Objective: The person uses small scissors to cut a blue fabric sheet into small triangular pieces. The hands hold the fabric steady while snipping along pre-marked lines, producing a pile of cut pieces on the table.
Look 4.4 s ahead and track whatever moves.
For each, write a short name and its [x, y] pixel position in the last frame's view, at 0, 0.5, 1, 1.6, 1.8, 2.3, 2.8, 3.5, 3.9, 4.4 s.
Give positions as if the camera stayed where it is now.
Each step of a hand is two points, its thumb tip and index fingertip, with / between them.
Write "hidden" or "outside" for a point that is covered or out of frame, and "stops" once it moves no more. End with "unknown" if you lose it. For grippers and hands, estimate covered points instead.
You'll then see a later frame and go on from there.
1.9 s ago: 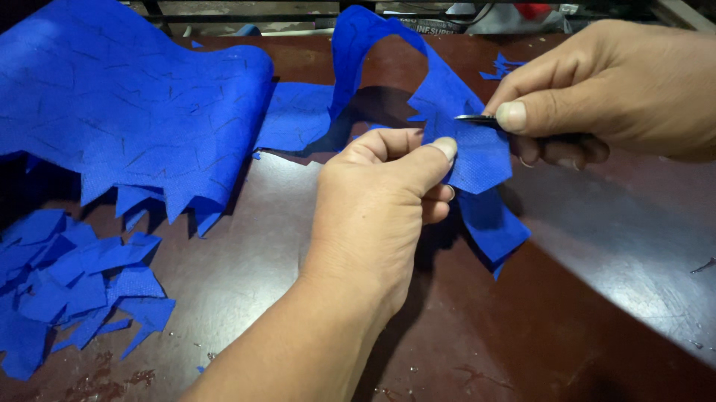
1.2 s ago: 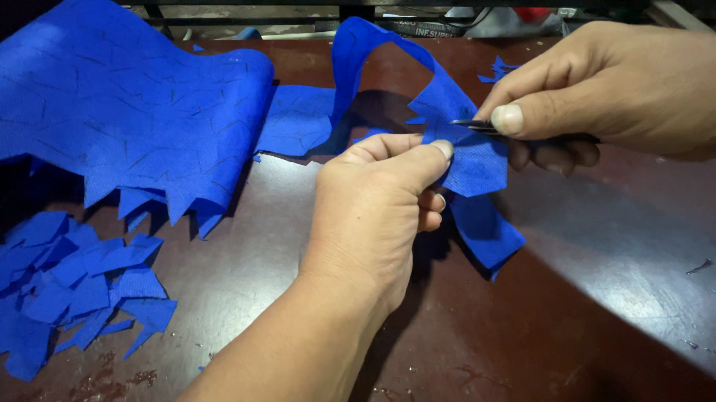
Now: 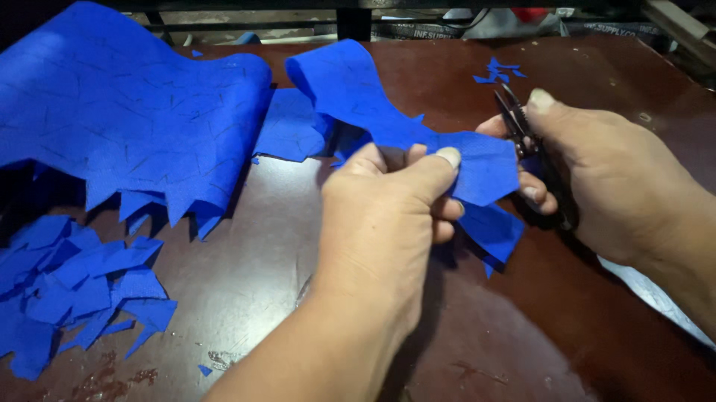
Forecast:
small black thread scissors: [535, 154] [549, 165] [534, 171] [548, 149] [517, 177] [509, 192] [509, 192] [510, 188] [524, 185] [524, 192]
long blue fabric strip: [356, 95] [397, 92] stops
small angular blue fabric piece: [483, 168] [481, 143] [465, 131] [441, 129] [439, 114] [446, 122] [459, 128] [465, 135] [471, 150] [439, 109]
left hand: [454, 151]/[427, 160] [460, 130]/[461, 134] [462, 137]/[443, 155] [437, 132]/[429, 146] [433, 118]/[411, 145] [436, 122]/[426, 147] [455, 135]/[428, 151] [460, 141]/[432, 161] [449, 178]/[478, 151] [428, 124]/[418, 139]
right hand: [536, 88]/[484, 141] [544, 115]/[496, 135] [495, 135]/[498, 164] [553, 102]/[526, 103] [517, 131]/[480, 148] [503, 138]/[468, 169] [499, 135]/[491, 185] [497, 137]/[495, 179] [494, 140]/[496, 168] [516, 137]/[468, 157]

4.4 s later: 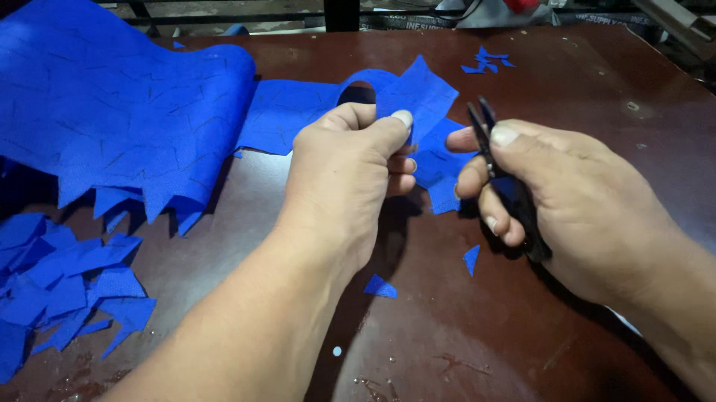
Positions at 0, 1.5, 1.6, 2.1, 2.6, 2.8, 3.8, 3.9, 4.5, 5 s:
small black thread scissors: [507, 182] [479, 176] [480, 176] [485, 181] [492, 188] [490, 189] [483, 184] [492, 189] [514, 181] [485, 189]
small angular blue fabric piece: [420, 98] [443, 111] [444, 111] [440, 108] [439, 108] [444, 117] [435, 111] [430, 107] [413, 115] [434, 119]
left hand: [408, 115]/[399, 130] [422, 119]/[413, 138] [421, 120]/[415, 141] [431, 124]/[406, 148] [431, 128]/[401, 149] [438, 134]/[420, 150] [423, 122]/[407, 118] [413, 114]/[400, 123] [398, 117]/[390, 134] [410, 115]/[406, 124]
right hand: [497, 126]/[451, 147] [467, 149]/[453, 177] [467, 149]/[453, 178] [469, 145]/[450, 177] [470, 144]/[445, 177] [470, 145]/[446, 179] [466, 151]/[448, 177] [472, 143]/[449, 174] [501, 132]/[462, 158] [462, 149]/[434, 190]

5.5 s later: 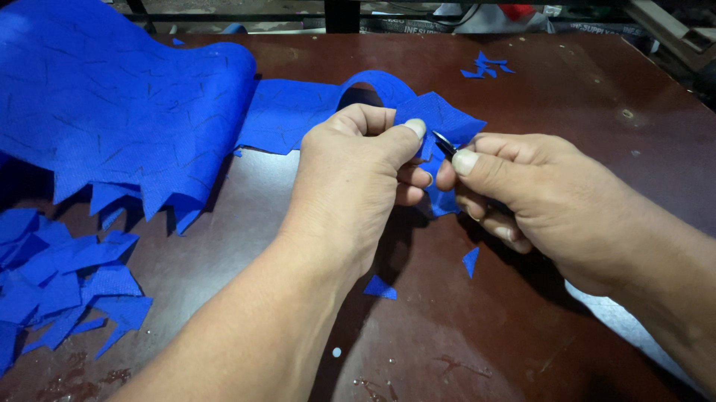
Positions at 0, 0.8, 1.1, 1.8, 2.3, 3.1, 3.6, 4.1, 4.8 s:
small black thread scissors: [472, 184] [468, 184] [474, 184] [484, 189] [482, 186] [497, 196] [488, 189] [496, 198] [490, 197]
small angular blue fabric piece: [439, 121] [440, 122] [436, 122] [443, 116] [449, 124] [444, 116] [449, 125] [445, 133] [444, 139]
left hand: [420, 122]/[413, 125] [425, 126]/[413, 134] [419, 123]/[404, 122] [424, 131]/[410, 123] [436, 138]/[423, 133] [433, 124]/[419, 127] [437, 128]/[424, 134] [423, 116]/[420, 127] [423, 116]/[422, 131]
right hand: [457, 157]/[445, 192] [455, 160]/[444, 189] [459, 154]/[451, 191] [466, 147]/[462, 188] [467, 148]/[456, 185] [474, 147]/[476, 195] [466, 151]/[468, 196] [470, 151]/[451, 191] [464, 159]/[451, 195]

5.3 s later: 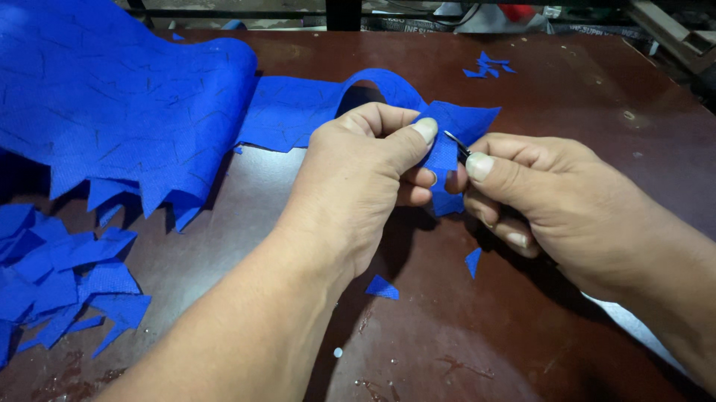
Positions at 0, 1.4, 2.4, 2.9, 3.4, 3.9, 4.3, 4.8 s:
small black thread scissors: [483, 185] [509, 191] [505, 193] [500, 192] [504, 190] [496, 192] [490, 192] [489, 190]
small angular blue fabric piece: [451, 132] [465, 121] [472, 120] [469, 118] [445, 120] [441, 135] [435, 132] [443, 140]
left hand: [435, 121]/[430, 130] [444, 131]/[438, 123] [468, 128]/[455, 145] [466, 125]/[452, 141] [433, 129]/[432, 123] [425, 123]/[418, 124] [420, 118]/[413, 122] [431, 125]/[423, 134]
right hand: [463, 161]/[460, 198] [492, 143]/[471, 188] [483, 139]/[473, 181] [480, 138]/[471, 182] [484, 143]/[479, 196] [476, 150]/[453, 189] [469, 150]/[444, 189] [472, 147]/[453, 183]

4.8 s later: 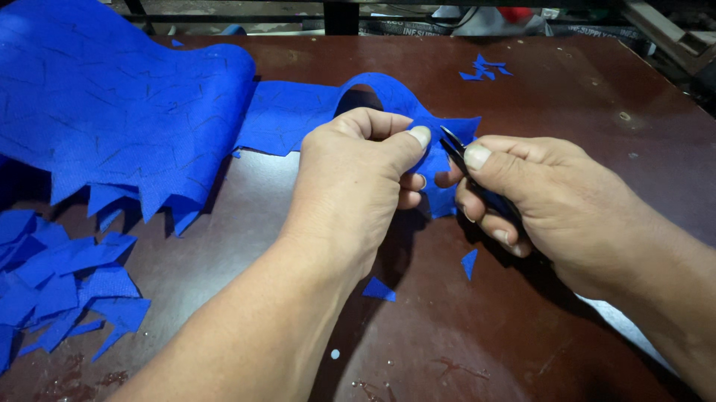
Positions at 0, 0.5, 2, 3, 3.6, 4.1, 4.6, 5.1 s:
small black thread scissors: [484, 192] [483, 194] [476, 191] [512, 180] [452, 186] [454, 185] [464, 181] [496, 153]
long blue fabric strip: [380, 86] [380, 86] [380, 86] [380, 86] [392, 101] [389, 101] [376, 96] [381, 99]
small angular blue fabric piece: [439, 143] [438, 138] [442, 166] [337, 132] [215, 191] [73, 225] [53, 224] hidden
left hand: [426, 128]/[419, 137] [418, 125]/[409, 126] [441, 148]/[430, 148] [320, 117]/[327, 97] [189, 179]/[208, 161] [41, 205]/[35, 188] [3, 219]/[18, 199] [8, 202]/outside
right hand: [467, 150]/[449, 185] [465, 148]/[457, 188] [458, 155]/[469, 197] [509, 132]/[472, 149] [429, 197]/[440, 167] [434, 194]/[444, 165] [444, 192]/[445, 161] [473, 161]/[471, 123]

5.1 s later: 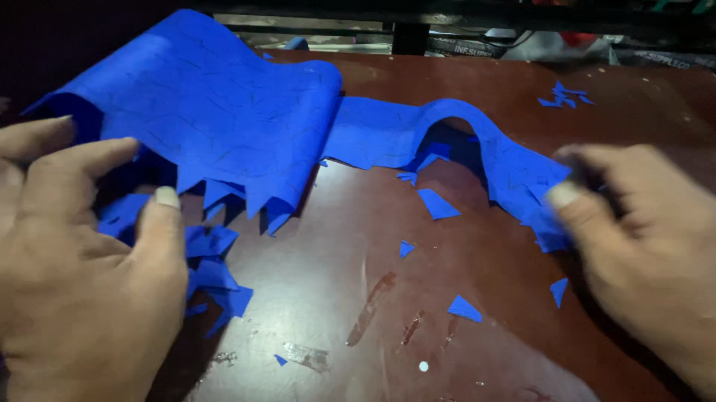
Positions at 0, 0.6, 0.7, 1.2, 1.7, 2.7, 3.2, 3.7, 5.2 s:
small black thread scissors: [591, 184] [677, 158] [673, 158] [697, 188] [635, 179] outside outside outside [691, 253]
long blue fabric strip: [479, 123] [514, 138] [505, 129] [481, 110] [487, 112] [557, 150] [548, 147] [534, 154] [528, 146]
left hand: [157, 190]/[124, 142] [573, 187]/[506, 206] [562, 181]/[492, 183] [453, 131]/[456, 143] [452, 129]/[456, 125] [629, 176]/[633, 248] [654, 155]/[627, 186] [649, 203]/[636, 189] [599, 230]/[622, 188]
right hand: [564, 189]/[564, 152] [650, 152]/[644, 143] [645, 152]/[619, 152] [650, 175]/[654, 148] [593, 194]/[609, 169] [699, 179]/[702, 157] [712, 178]/[695, 172] outside/[689, 196] [690, 217]/[634, 201]

